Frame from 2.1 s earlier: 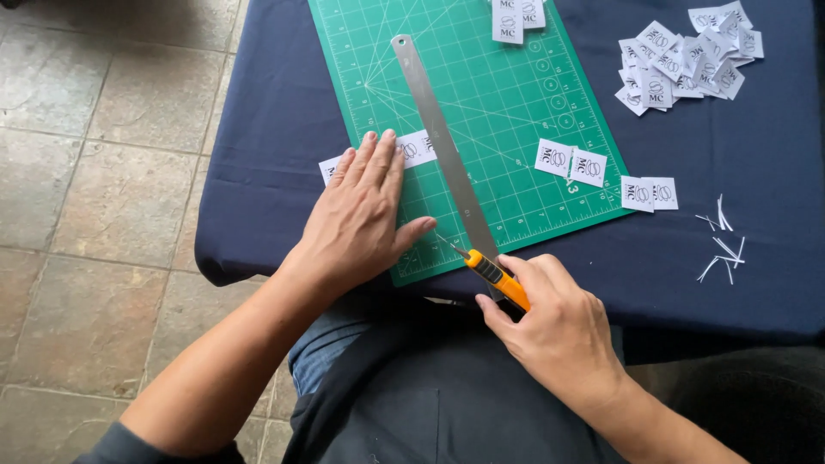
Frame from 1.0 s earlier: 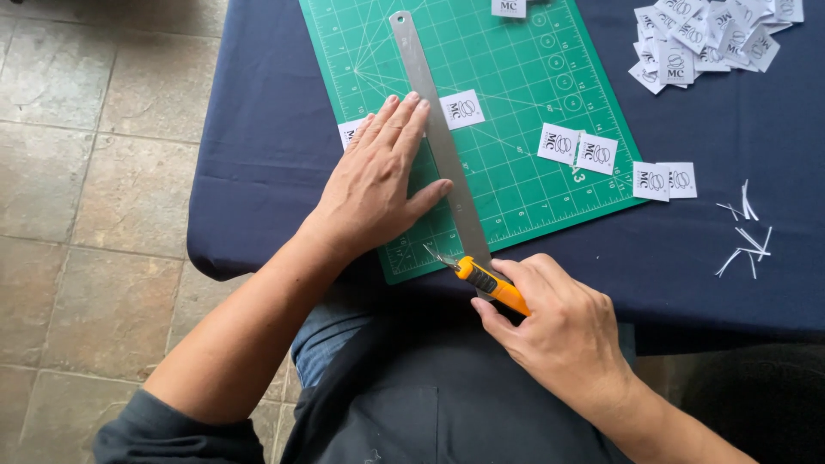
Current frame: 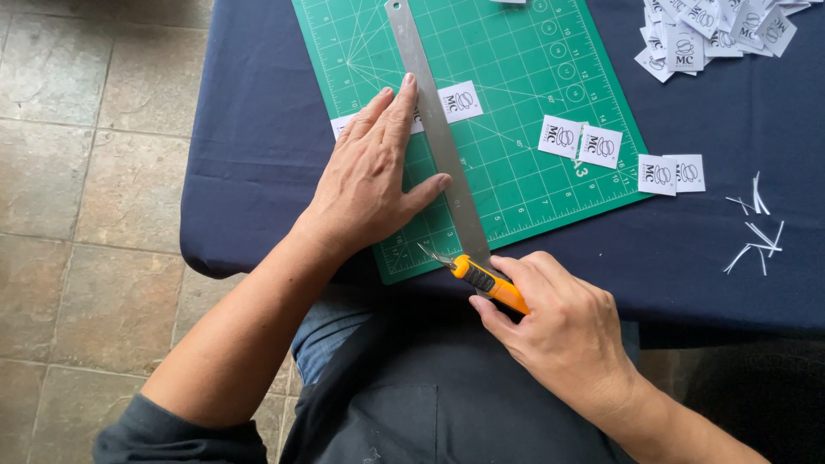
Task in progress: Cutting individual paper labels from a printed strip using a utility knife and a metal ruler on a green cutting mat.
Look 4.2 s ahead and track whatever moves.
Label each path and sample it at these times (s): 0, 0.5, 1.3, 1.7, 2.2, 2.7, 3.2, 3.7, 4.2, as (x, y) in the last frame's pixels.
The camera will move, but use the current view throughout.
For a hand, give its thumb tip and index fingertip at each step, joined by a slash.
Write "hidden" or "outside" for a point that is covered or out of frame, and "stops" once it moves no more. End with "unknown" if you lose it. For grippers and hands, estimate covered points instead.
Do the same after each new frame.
orange utility knife: (487, 284) (487, 284) (506, 267) (484, 149) (464, 136) (458, 145) (508, 161) (700, 181) (490, 275)
short printed label strip: (407, 115) (408, 114) (391, 120) stops
white MC paper label: hidden hidden hidden hidden hidden hidden (460, 106) (556, 112) (556, 114)
white MC paper label: (559, 137) (559, 137) (559, 137) (559, 137) (559, 137) (559, 137) (559, 137) (582, 157) (582, 154)
left hand: (446, 181)/(411, 82) (445, 181)/(409, 83) (446, 181)/(412, 84) (448, 181)/(424, 109) (449, 180)/(423, 107) (447, 182)/(424, 106) (449, 182)/(423, 109) (577, 205)/(576, 113) (414, 211)/(390, 134)
right hand: (479, 297)/(495, 261) (480, 297)/(494, 260) (491, 287)/(496, 252) (490, 179)/(478, 112) (473, 164)/(462, 102) (475, 178)/(458, 119) (521, 192)/(498, 121) (671, 205)/(702, 170) (482, 300)/(494, 269)

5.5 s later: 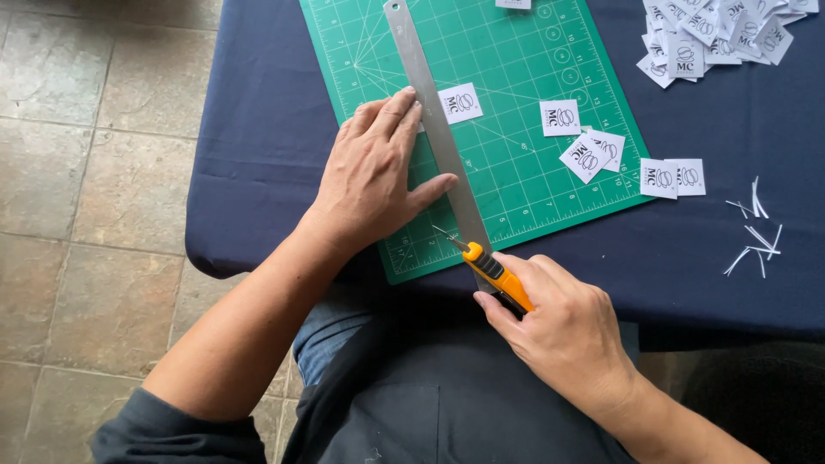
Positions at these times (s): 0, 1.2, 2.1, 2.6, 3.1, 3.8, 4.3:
orange utility knife: (498, 276) (495, 276) (495, 275) (495, 275) (484, 144) (457, 134) (469, 170)
left hand: (455, 181)/(417, 102) (453, 179)/(420, 86) (454, 181)/(414, 76) (453, 180)/(426, 96) (454, 180)/(425, 106) stops
right hand: (483, 296)/(497, 256) (484, 294)/(494, 256) (483, 294)/(496, 256) (484, 294)/(496, 256) (488, 170)/(478, 105) (469, 160)/(454, 107) (486, 210)/(472, 149)

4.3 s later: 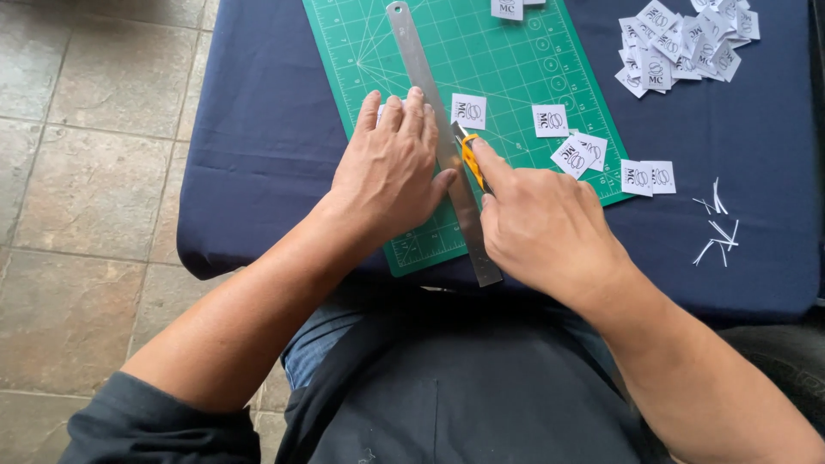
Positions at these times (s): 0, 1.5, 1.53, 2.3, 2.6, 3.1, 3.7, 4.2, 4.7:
orange utility knife: (476, 165) (467, 271) (463, 273) (457, 278) (458, 277) (458, 277) (458, 276) (485, 218) (447, 147)
metal ruler: (442, 142) (420, 151) (419, 151) (409, 150) stops
left hand: (454, 178)/(426, 109) (390, 157)/(383, 129) (397, 164)/(386, 125) (416, 183)/(394, 114) (418, 182)/(394, 112) (417, 181)/(394, 101) (418, 184)/(387, 86) (419, 180)/(397, 112) (421, 183)/(394, 113)
right hand: (493, 202)/(477, 145) (455, 294)/(470, 262) (453, 295)/(467, 262) (447, 293)/(460, 263) (447, 292)/(462, 263) (448, 291)/(461, 264) (448, 291)/(461, 263) (480, 248)/(491, 237) (452, 170)/(438, 110)

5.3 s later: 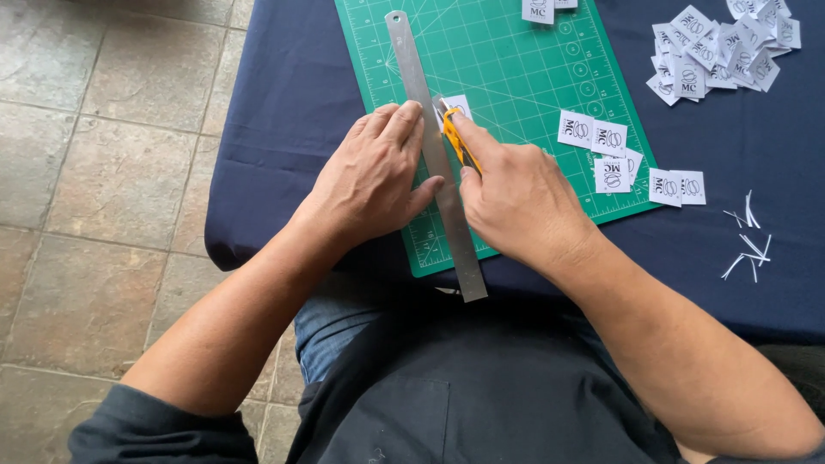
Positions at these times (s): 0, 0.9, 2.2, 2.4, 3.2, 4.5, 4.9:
orange utility knife: (462, 144) (460, 166) (625, 285) (748, 274) outside (737, 260) (622, 265)
metal ruler: (436, 153) (436, 154) (537, 132) (779, 140) outside (757, 87) (546, 150)
short printed label strip: (434, 117) hidden (451, 119) (546, 118) hidden hidden hidden
long printed label strip: (566, 4) (566, 4) (566, 4) (566, 4) (566, 4) (472, 82) (422, 135)
white MC paper label: hidden (453, 114) (485, 116) (578, 109) hidden hidden hidden
left hand: (443, 182)/(420, 114) (443, 184)/(422, 118) (448, 202)/(431, 124) (542, 220)/(533, 125) (739, 157)/(754, 52) (351, 156)/(379, 135) (316, 170)/(341, 151)
right hand: (470, 170)/(454, 113) (475, 203)/(457, 145) (590, 303)/(588, 282) (697, 275)/(718, 256) (781, 271)/(795, 255) (693, 266)/(706, 248) (589, 278)/(590, 263)

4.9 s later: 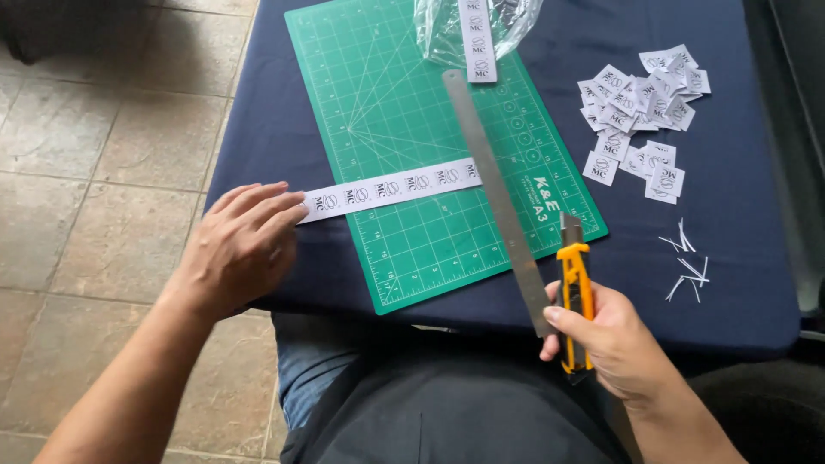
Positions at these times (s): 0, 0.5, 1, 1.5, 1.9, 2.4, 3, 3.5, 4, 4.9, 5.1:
orange utility knife: (575, 296) (525, 302) (490, 322) (487, 326) (488, 327) (487, 328) (506, 227) (474, 197) (465, 196) (460, 198) (458, 197)
metal ruler: (496, 196) (478, 200) (449, 209) stops
long printed label strip: (380, 191) (366, 193) (324, 210) stops
left hand: (286, 227)/(307, 210) (437, 243)/(428, 180) (409, 243)/(399, 191) (449, 238)/(427, 177) (450, 238)/(429, 176) (451, 237)/(429, 175) (453, 237)/(428, 174) (450, 242)/(416, 156) (451, 240)/(430, 178) stops
right hand: (546, 311)/(547, 296) (508, 335)/(513, 276) (479, 344)/(487, 280) (478, 348)/(482, 283) (478, 344)/(485, 285) (479, 342)/(486, 286) (504, 251)/(499, 214) (483, 222)/(469, 168) (479, 219)/(461, 170) stops

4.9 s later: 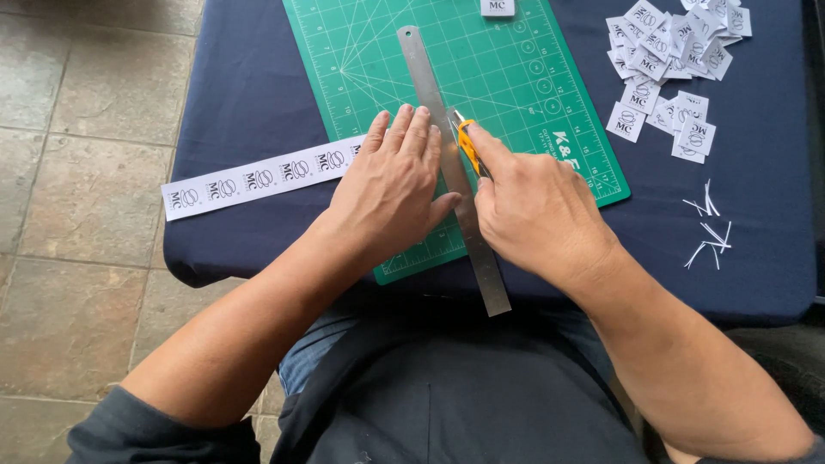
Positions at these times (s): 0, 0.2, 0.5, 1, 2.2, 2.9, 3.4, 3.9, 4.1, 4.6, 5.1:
orange utility knife: (473, 153) (471, 152) (478, 173) (576, 198) (540, 301) (507, 295) stops
long printed label strip: (311, 165) (311, 165) (311, 165) (311, 165) (309, 169) (356, 142) stops
thin white paper sliver: hidden hidden (454, 131) (475, 144) hidden hidden hidden hidden hidden hidden hidden
left hand: (459, 200)/(436, 124) (457, 200)/(436, 124) (461, 199)/(438, 122) (477, 191)/(448, 113) (420, 186)/(411, 175) (467, 188)/(437, 123) (470, 187)/(443, 114) (470, 187)/(443, 113) (470, 187)/(443, 113) (469, 192)/(433, 83) (468, 190)/(443, 115)
right hand: (489, 183)/(472, 125) (490, 182)/(471, 124) (495, 207)/(476, 146) (575, 225)/(579, 154) (506, 322)/(535, 274) (497, 305)/(511, 265) stops

